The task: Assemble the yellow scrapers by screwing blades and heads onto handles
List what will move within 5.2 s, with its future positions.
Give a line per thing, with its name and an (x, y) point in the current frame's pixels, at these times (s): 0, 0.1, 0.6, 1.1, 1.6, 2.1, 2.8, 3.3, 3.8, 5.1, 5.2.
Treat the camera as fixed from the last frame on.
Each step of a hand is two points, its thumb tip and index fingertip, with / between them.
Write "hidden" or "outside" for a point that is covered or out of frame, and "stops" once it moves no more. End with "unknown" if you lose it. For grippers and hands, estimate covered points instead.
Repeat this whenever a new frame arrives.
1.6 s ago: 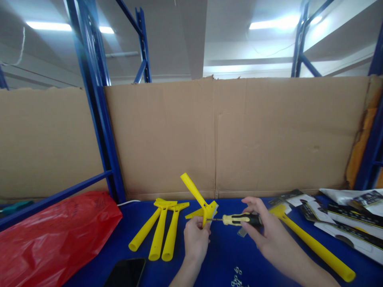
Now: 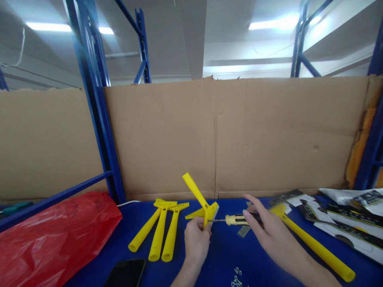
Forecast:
right hand: (246, 210)/(241, 196) (247, 215)/(242, 193) (246, 224)/(242, 195) (246, 219)/(242, 195) (247, 221)/(243, 195) (247, 217)/(243, 195) (245, 210)/(240, 203) (246, 218)/(238, 208) (245, 224)/(236, 206) (240, 225)/(239, 229) (241, 225)/(239, 229)

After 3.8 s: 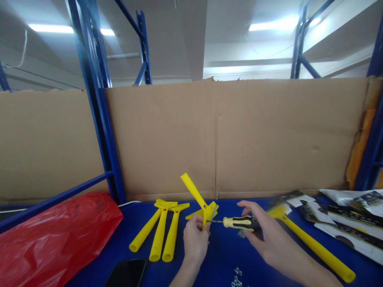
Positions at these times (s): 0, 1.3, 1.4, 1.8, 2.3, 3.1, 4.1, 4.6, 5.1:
yellow scraper with blade: (199, 199) (203, 194) (204, 194) (198, 192) (203, 191) (238, 217) (241, 229) (241, 229) (238, 235)
yellow and black screwdriver: (238, 222) (239, 227) (239, 227) (239, 227) (242, 233) stops
left hand: (210, 222)/(206, 223) (205, 219)/(205, 221) (206, 219)/(206, 221) (208, 212)/(205, 216) (206, 212)/(205, 217) (206, 217)/(212, 217) (227, 255)/(235, 257) (231, 285)/outside (218, 222)/(221, 225)
right hand: (245, 225)/(236, 207) (241, 226)/(240, 230) (242, 226)/(239, 229) (239, 221)/(236, 218) (249, 238)/(246, 237) (242, 208)/(241, 218) (252, 238)/(234, 225) (251, 237)/(236, 221) (246, 244)/(229, 229)

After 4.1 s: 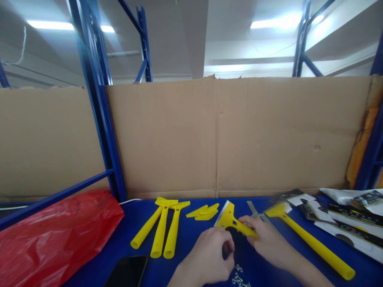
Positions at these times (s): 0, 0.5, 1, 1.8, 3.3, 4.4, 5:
yellow scraper with blade: (242, 227) (241, 227) (238, 232) (234, 238) (248, 239) (209, 198) (219, 204)
left hand: (228, 252)/(235, 254) (232, 282)/(239, 285) (219, 220)/(222, 223) (222, 220)/(217, 218) (216, 228)/(230, 211) (223, 218)/(220, 214) (235, 229)/(234, 227)
right hand: (252, 236)/(234, 223) (252, 235)/(236, 219) (246, 242)/(230, 227) (243, 247)/(225, 229) (239, 225)/(229, 223) (236, 256)/(230, 264) (236, 223)/(233, 231)

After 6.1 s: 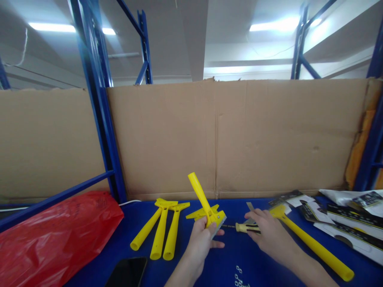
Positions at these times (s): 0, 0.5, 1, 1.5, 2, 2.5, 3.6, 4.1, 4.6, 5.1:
yellow scraper with blade: (204, 202) (200, 203) (200, 204) (201, 203) (202, 203) (198, 202) stops
yellow and black screwdriver: (246, 228) (245, 217) (245, 214) (244, 215) (244, 217) (242, 215) stops
left hand: (218, 221)/(218, 218) (212, 221)/(213, 216) (215, 221)/(215, 217) (215, 222)/(215, 218) (213, 223)/(213, 217) (210, 222)/(210, 215) (206, 221)/(207, 215) stops
right hand: (253, 229)/(244, 220) (250, 213)/(246, 210) (251, 209)/(249, 211) (251, 213)/(245, 210) (249, 207)/(247, 204) (249, 210)/(246, 198) (246, 209)/(244, 205) (247, 208)/(244, 203) (247, 209)/(244, 199) (247, 208)/(245, 199)

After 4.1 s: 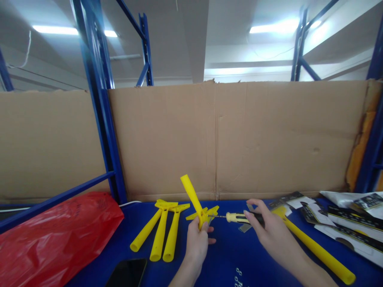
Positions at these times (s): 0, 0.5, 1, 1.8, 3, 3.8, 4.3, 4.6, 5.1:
right hand: (247, 210)/(244, 205) (247, 210)/(244, 200) (247, 209)/(245, 201) (249, 216)/(243, 201) (248, 216)/(247, 196) (247, 210)/(244, 201) (248, 212)/(243, 203) (248, 215)/(244, 197) (245, 214)/(240, 213)

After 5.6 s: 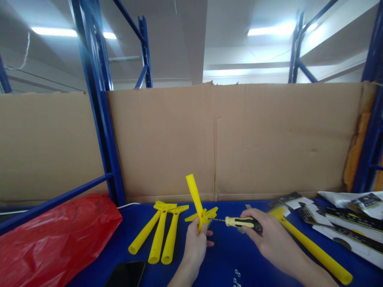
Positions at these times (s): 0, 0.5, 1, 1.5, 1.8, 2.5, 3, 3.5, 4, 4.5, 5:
yellow scraper with blade: (198, 204) (198, 203) (199, 202) (195, 199) (192, 201) (208, 197) (214, 207) (227, 221) (260, 201) (287, 222) (291, 230)
yellow and black screwdriver: (239, 222) (239, 224) (239, 224) (238, 229) (240, 231) (235, 246) stops
left hand: (207, 223)/(204, 215) (205, 223)/(202, 215) (204, 222)/(203, 214) (205, 217)/(204, 211) (201, 217)/(200, 211) (210, 212)/(206, 211) (200, 205)/(201, 214) (205, 206)/(209, 212) (205, 219)/(209, 220) (201, 227)/(206, 220) (197, 232)/(202, 217)
right hand: (243, 222)/(240, 223) (242, 220)/(241, 226) (243, 218)/(242, 225) (240, 230)/(235, 222) (243, 234)/(242, 240) (244, 250)/(239, 251) (238, 224)/(233, 208) (240, 226)/(227, 220) (267, 205)/(259, 200) (288, 222)/(278, 214) (260, 219)/(254, 214)

